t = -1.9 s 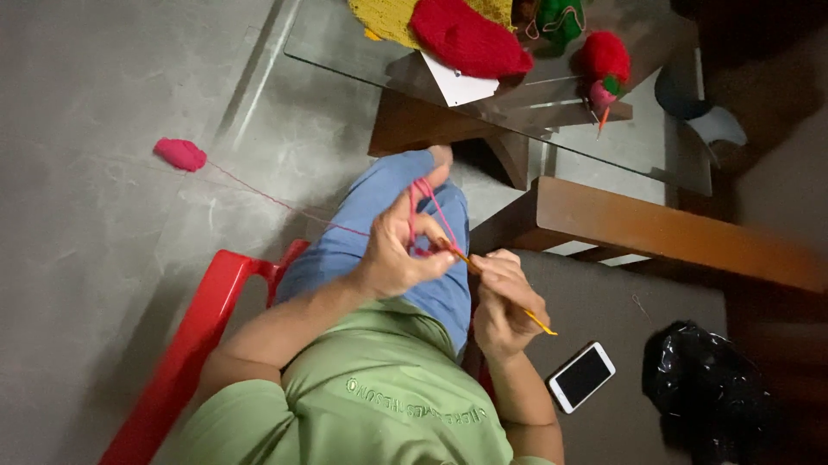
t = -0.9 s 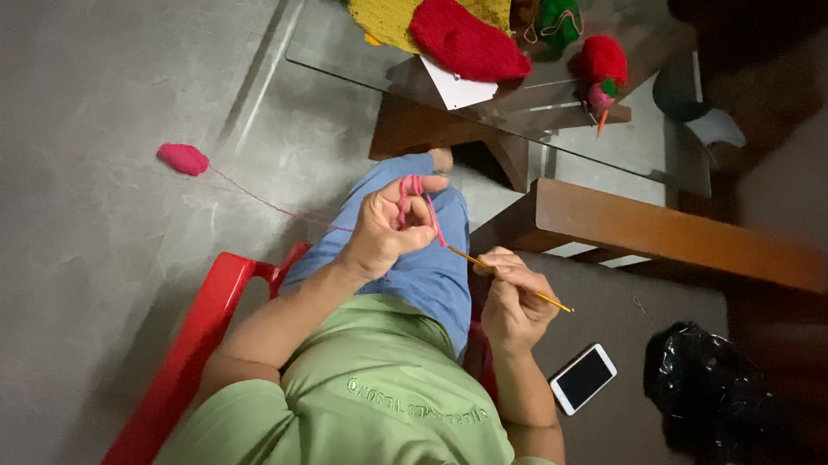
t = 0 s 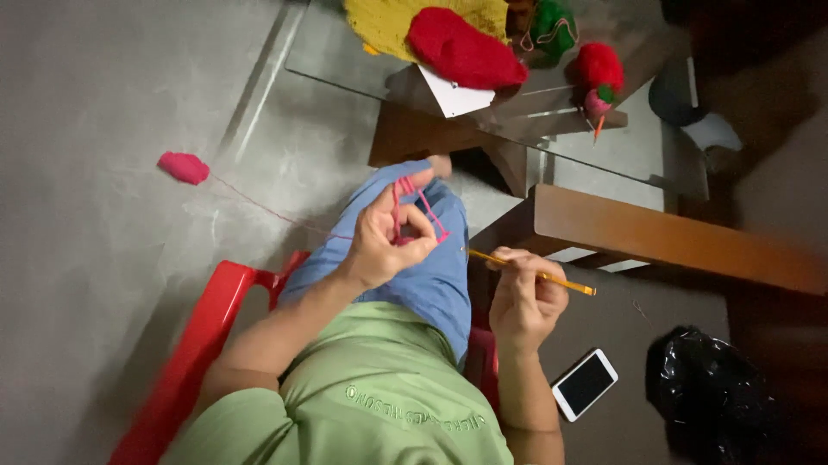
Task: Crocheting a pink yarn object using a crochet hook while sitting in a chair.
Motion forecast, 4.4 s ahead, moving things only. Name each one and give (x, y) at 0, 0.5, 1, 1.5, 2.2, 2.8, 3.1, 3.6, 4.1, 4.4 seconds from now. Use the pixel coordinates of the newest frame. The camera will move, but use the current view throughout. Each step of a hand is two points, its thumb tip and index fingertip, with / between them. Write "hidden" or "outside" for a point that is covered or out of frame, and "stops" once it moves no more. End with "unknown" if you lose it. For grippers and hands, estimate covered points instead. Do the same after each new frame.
gold crochet hook: (530, 271) (486, 242) (482, 249) (515, 262) (501, 270) (497, 275) (484, 283) (472, 284) (476, 280) (497, 291)
pink yarn crochet chain: (435, 238) (437, 251) (442, 250) (419, 245) (422, 252) (424, 255) (441, 250) (443, 255) (442, 263) (430, 249)
left hand: (435, 246)/(428, 178) (435, 250)/(435, 251) (452, 261)/(448, 204) (438, 240)/(435, 205) (440, 237)/(446, 225) (441, 239)/(446, 229) (452, 260)/(437, 183) (452, 265)/(434, 186) (454, 271)/(439, 190) (439, 256)/(433, 188)
right hand: (520, 267)/(514, 263) (455, 252)/(455, 239) (453, 247)/(450, 251) (528, 259)/(495, 246) (491, 261)/(476, 250) (484, 265)/(468, 252) (460, 274)/(453, 252) (453, 285)/(453, 261) (459, 286)/(454, 265) (484, 288)/(472, 272)

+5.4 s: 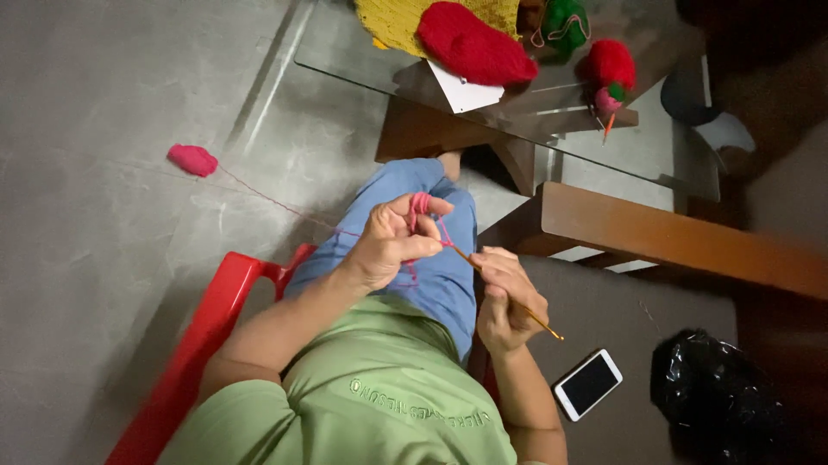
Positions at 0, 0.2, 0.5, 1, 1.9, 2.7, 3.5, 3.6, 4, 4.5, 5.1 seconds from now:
gold crochet hook: (507, 292) (506, 287) (492, 283) (502, 288) (509, 291) (519, 278) (495, 297) (492, 296) (491, 293) (497, 301) (496, 289)
pink yarn crochet chain: (432, 245) (432, 242) (453, 257) (416, 257) (435, 252) (459, 284) (445, 269) (445, 269) (418, 267) stops
left hand: (442, 249)/(446, 205) (444, 243)/(447, 208) (460, 266)/(467, 215) (435, 247)/(442, 220) (449, 252)/(448, 199) (432, 224)/(406, 236) (462, 273)/(456, 185) (460, 273)/(453, 188) (446, 265)/(446, 186) (439, 250)/(447, 193) (442, 250)/(448, 198)
right hand: (494, 289)/(480, 273) (496, 285)/(482, 272) (472, 272)/(467, 257) (490, 284)/(479, 271) (498, 288)/(484, 279) (533, 277)/(507, 276) (477, 292)/(471, 276) (471, 289)/(466, 276) (471, 298)/(465, 280) (479, 300)/(469, 281) (480, 294)/(473, 271)

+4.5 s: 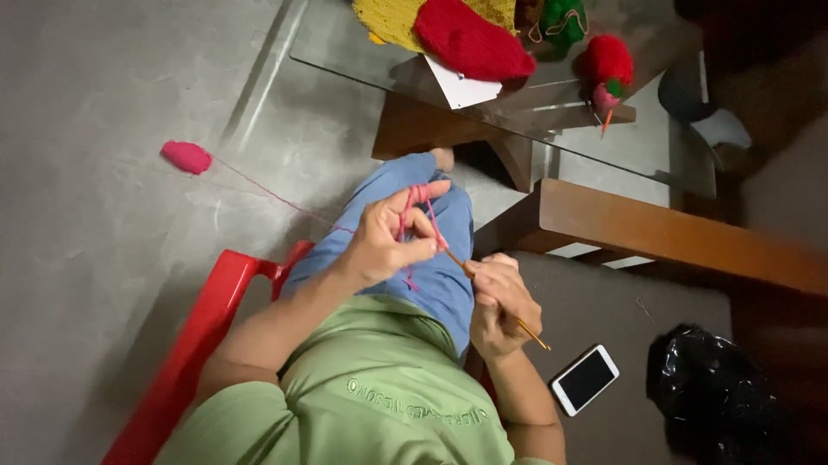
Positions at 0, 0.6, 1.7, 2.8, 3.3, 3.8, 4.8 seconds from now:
gold crochet hook: (497, 298) (495, 287) (521, 289) (504, 280) (483, 279) (479, 277) (486, 279)
pink yarn crochet chain: (418, 257) (415, 259) (415, 253) (426, 258) (438, 258) stops
left hand: (438, 247)/(445, 190) (441, 248)/(447, 195) (434, 238)/(440, 190) (445, 248)/(452, 227) (457, 264)/(464, 217) (457, 262)/(461, 214) (462, 268)/(438, 174)
right hand: (479, 298)/(468, 279) (479, 292)/(472, 268) (505, 287)/(498, 269) (487, 273)/(480, 261) (468, 285)/(465, 265) (459, 286)/(459, 270) (475, 279)/(466, 263)

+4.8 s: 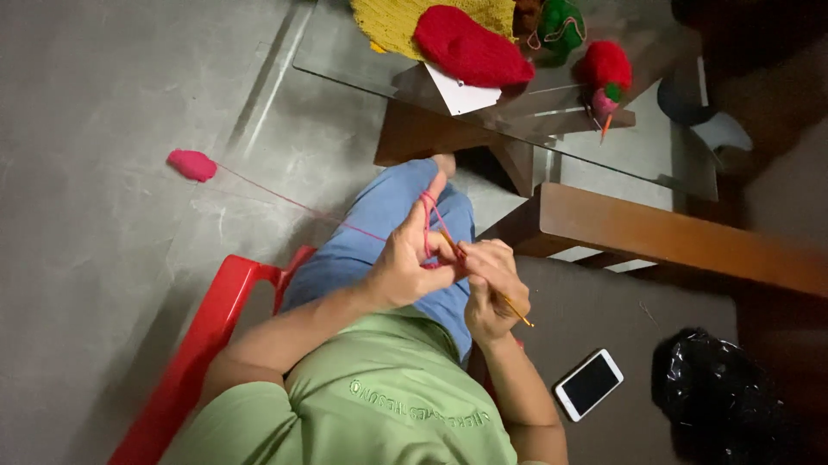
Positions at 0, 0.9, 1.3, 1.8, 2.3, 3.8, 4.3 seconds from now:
gold crochet hook: (485, 279) (488, 285) (493, 288) (477, 275) (494, 291) (498, 279) (509, 269)
pink yarn crochet chain: (440, 264) (424, 273) (410, 257) (432, 272) (412, 259) (422, 246) (442, 246)
left hand: (461, 268)/(437, 176) (451, 268)/(445, 183) (437, 240)/(438, 178) (456, 262)/(452, 195) (437, 243)/(441, 193) (438, 233)/(438, 183) (453, 256)/(456, 190)
right hand: (474, 280)/(465, 264) (470, 289)/(463, 270) (479, 284)/(472, 270) (454, 271)/(459, 258) (478, 290)/(471, 276) (487, 274)/(480, 265) (495, 258)/(485, 254)

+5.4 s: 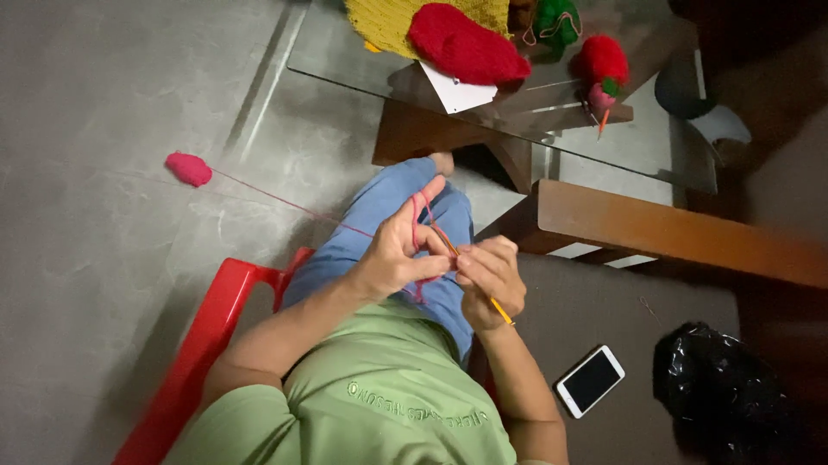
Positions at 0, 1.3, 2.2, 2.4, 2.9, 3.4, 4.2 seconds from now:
gold crochet hook: (474, 275) (515, 278) (498, 278) (496, 277) (481, 286) stops
pink yarn crochet chain: (426, 275) (410, 252) (424, 247) stops
left hand: (450, 266)/(439, 183) (431, 241)/(427, 179) (441, 238)/(442, 216) (441, 240)/(443, 219) (442, 238)/(443, 219) (439, 234)/(441, 211) (441, 241)/(445, 221)
right hand: (454, 278)/(455, 261) (501, 281)/(495, 264) (484, 276)/(480, 264) (481, 276)/(477, 263) (457, 281)/(460, 269) (476, 287)/(475, 269) (470, 285)/(471, 268)

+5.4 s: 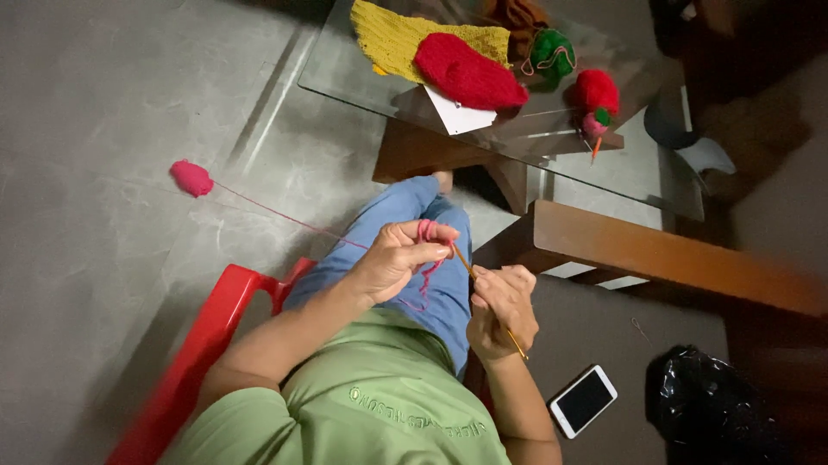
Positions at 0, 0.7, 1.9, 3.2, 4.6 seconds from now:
pink yarn crochet chain: (432, 265) (444, 269) (431, 266) (425, 275) (428, 283)
left hand: (446, 254)/(452, 237) (454, 261)/(448, 272) (447, 255)/(450, 236) (441, 268)/(446, 203) (446, 270)/(451, 218)
right hand: (473, 298)/(474, 287) (466, 265)/(465, 270) (487, 287)/(472, 269) (493, 297)/(483, 282) (467, 302)/(459, 283)

